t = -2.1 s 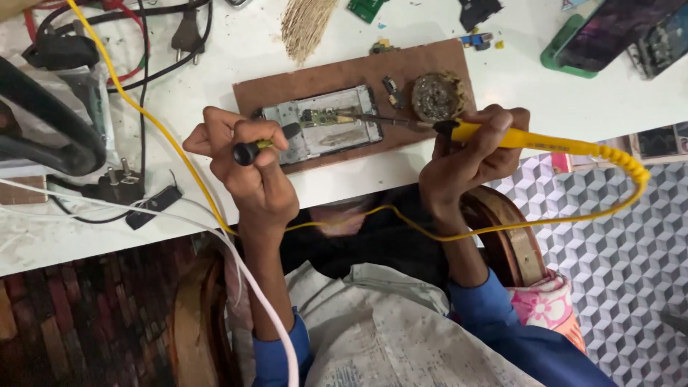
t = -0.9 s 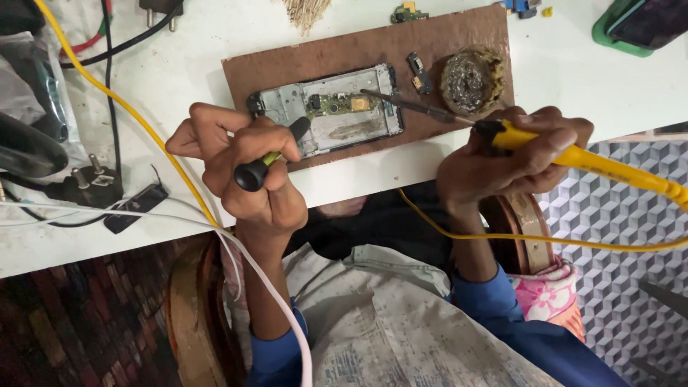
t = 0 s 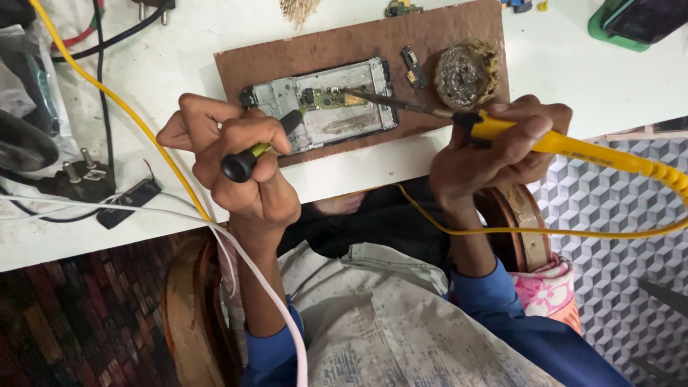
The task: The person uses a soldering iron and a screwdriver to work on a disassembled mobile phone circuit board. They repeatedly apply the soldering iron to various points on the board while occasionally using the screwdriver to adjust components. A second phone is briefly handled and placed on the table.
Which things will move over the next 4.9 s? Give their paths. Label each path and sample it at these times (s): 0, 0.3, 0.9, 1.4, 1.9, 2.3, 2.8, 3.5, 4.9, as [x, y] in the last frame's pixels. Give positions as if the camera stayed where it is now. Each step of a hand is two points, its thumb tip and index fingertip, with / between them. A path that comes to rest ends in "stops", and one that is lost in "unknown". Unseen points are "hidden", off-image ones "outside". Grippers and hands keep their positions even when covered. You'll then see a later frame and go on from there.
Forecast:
yellow soldering iron: [510, 132] [506, 128] [508, 24] [522, 35] [523, 56] [548, 156] [526, 145] [514, 155] [599, 138]
black and green screwdriver: [260, 148] [261, 148] [271, 147] [259, 114] [264, 146] [237, 148] [288, 128] [268, 130] [260, 125]
left hand: [266, 143]/[287, 140] [268, 152]/[288, 138] [287, 137]/[296, 138] [269, 103]/[276, 121] [264, 146]/[269, 81] [240, 175]/[266, 133] [279, 143]/[315, 112] [285, 126]/[275, 104] [255, 110]/[272, 106]
right hand: [542, 128]/[513, 115] [539, 121]/[512, 116] [485, 12]/[458, 29] [433, 26]/[452, 41] [434, 47]/[451, 86] [572, 144]/[534, 137] [522, 155]/[534, 121] [497, 156]/[509, 122] [633, 124]/[597, 123]

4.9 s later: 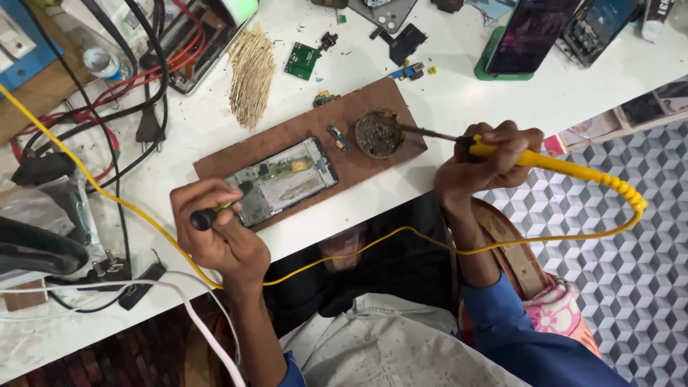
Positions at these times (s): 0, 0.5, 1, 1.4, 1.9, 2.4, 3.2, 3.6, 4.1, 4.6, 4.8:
yellow soldering iron: [505, 154] [508, 153] [476, 160] [423, 167] [412, 173] [415, 173] [427, 170] [455, 165] [443, 167] [458, 169] [457, 167]
black and green screwdriver: [221, 206] [226, 213] [214, 206] [227, 199] [233, 198] [237, 196] [235, 200] [233, 209] [229, 206] [226, 193] [224, 206]
left hand: [213, 197]/[231, 191] [224, 213]/[243, 198] [207, 217]/[230, 188] [223, 200]/[242, 183] [229, 194]/[247, 183] [233, 193]/[253, 182] [229, 196]/[250, 186] [229, 204]/[248, 195] [225, 209]/[247, 189] [222, 198]/[244, 175] [219, 220]/[244, 188]
right hand: [521, 138]/[502, 143] [522, 139]/[498, 138] [500, 153]/[467, 144] [438, 162]/[418, 151] [418, 165]/[400, 165] [417, 166]/[399, 167] [441, 168]/[417, 164] [473, 155]/[453, 149] [464, 153]/[444, 153] [471, 152]/[452, 151] [475, 155]/[452, 155]

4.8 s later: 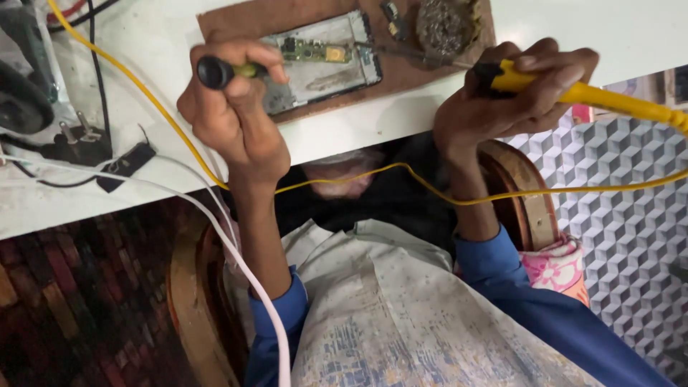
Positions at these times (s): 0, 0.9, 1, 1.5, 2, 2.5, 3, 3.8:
yellow soldering iron: [537, 86] [529, 89] [528, 87] [534, 83] [528, 77] [538, 80] [525, 76] [519, 72]
black and green screwdriver: [243, 70] [268, 81] [263, 88] [261, 93] [260, 69] [270, 58] [270, 58] [275, 66]
left hand: [237, 84]/[270, 56] [263, 74]/[284, 61] [264, 88]/[279, 67] [263, 99]/[282, 72] [254, 69]/[278, 51] [267, 58]/[294, 39] [266, 53]/[292, 32] [272, 63]/[303, 47]
right hand: [574, 70]/[533, 70] [561, 70]/[524, 72] [561, 69]/[525, 71] [569, 67]/[530, 69] [556, 58]/[521, 62] [572, 64]/[530, 65] [546, 58]/[512, 62] [540, 56]/[508, 61]

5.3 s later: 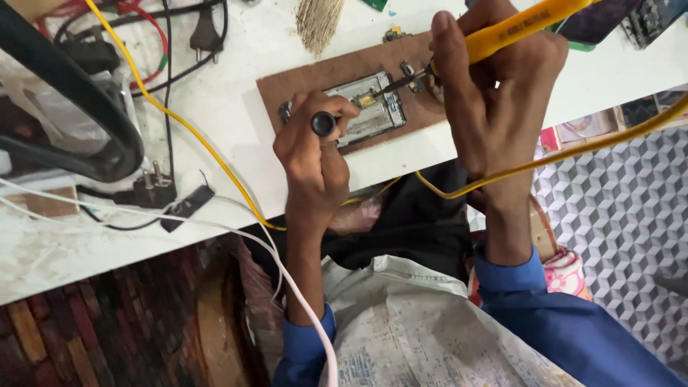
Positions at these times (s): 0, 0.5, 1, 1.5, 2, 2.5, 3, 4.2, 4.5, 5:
yellow soldering iron: [486, 43] [559, 94] [561, 123] [542, 132] [535, 125] [506, 135] [503, 141] [500, 144] [497, 139] [489, 145]
black and green screwdriver: [331, 119] [324, 122] [309, 124] [305, 127] [305, 126] [310, 129] [310, 129] [318, 129] [319, 131] [321, 134]
left hand: [329, 114]/[350, 109] [325, 116]/[344, 119] [311, 119]/[324, 116] [308, 126]/[319, 121] [312, 127]/[320, 120] [315, 125]/[324, 118] [314, 127]/[325, 122] [325, 118]/[332, 124] [323, 121]/[333, 125] [330, 128]/[332, 125]
right hand: [444, 23]/[459, 74] [584, 66]/[547, 73] [589, 101]/[553, 115] [562, 104]/[533, 116] [562, 104]/[529, 118] [530, 116]/[501, 128] [524, 121]/[501, 133] [526, 120]/[498, 133] [520, 117]/[493, 129] [513, 123]/[487, 132]

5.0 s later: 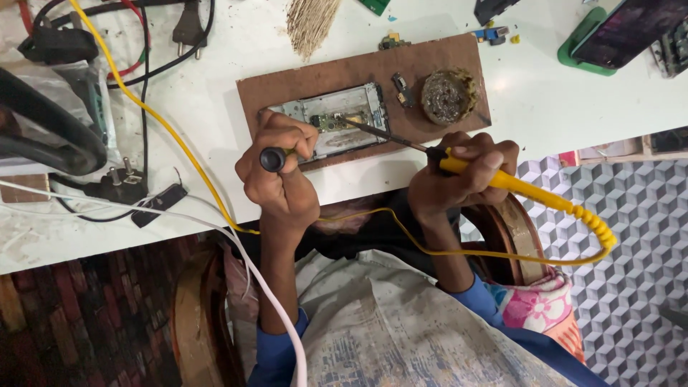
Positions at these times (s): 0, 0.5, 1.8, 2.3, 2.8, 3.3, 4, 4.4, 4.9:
yellow soldering iron: [475, 173] [446, 201] [527, 210] [567, 182] [538, 164] [536, 189] [475, 214] [457, 174] [457, 169]
black and green screwdriver: [285, 154] [282, 149] [277, 136] [273, 142] [278, 146] [276, 136] [259, 130] [275, 124] [275, 133]
left hand: [290, 150]/[301, 142] [283, 142]/[304, 141] [281, 139]/[298, 136] [278, 152]/[295, 132] [282, 144]/[297, 138] [279, 121]/[294, 131] [256, 139]/[277, 126] [274, 128]/[295, 119] [278, 140]/[294, 127]
right hand: [501, 154]/[475, 158] [454, 176]/[445, 173] [570, 210]/[539, 189] [611, 176]/[570, 165] [579, 140]/[540, 149] [566, 206]/[526, 158] [468, 219]/[464, 189] [467, 158]/[456, 160] [464, 152]/[451, 155]

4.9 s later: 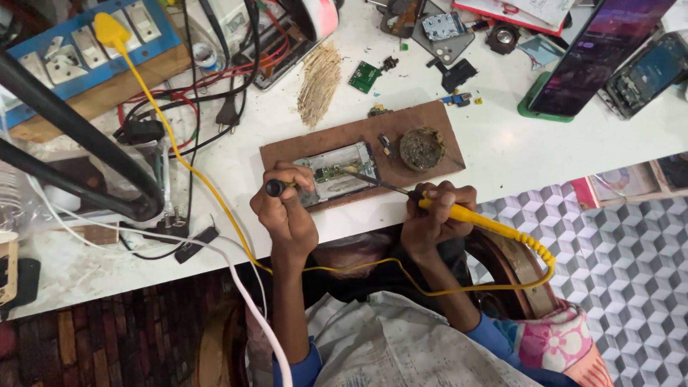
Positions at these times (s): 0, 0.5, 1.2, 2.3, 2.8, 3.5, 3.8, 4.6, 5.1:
yellow soldering iron: [446, 209] [448, 207] [435, 203] [428, 186] [417, 226] [426, 198] [446, 217] [440, 211] [400, 188]
black and green screwdriver: [286, 184] [292, 186] [297, 184] [291, 167] [296, 166] [287, 177] [287, 179] [281, 175] [288, 175]
left hand: [288, 189]/[302, 179] [292, 185]/[308, 178] [296, 180]/[314, 177] [291, 166]/[308, 157] [299, 166]/[315, 162] [289, 176]/[305, 171] [290, 177]/[304, 175] [284, 177]/[299, 173] [291, 171]/[301, 175]
right hand: [448, 193]/[441, 197] [452, 189]/[443, 193] [420, 174]/[423, 191] [398, 150]/[387, 156] [397, 187]/[406, 211] [394, 165]/[406, 193] [445, 191]/[447, 194] [436, 188]/[442, 196] [375, 171]/[381, 173]

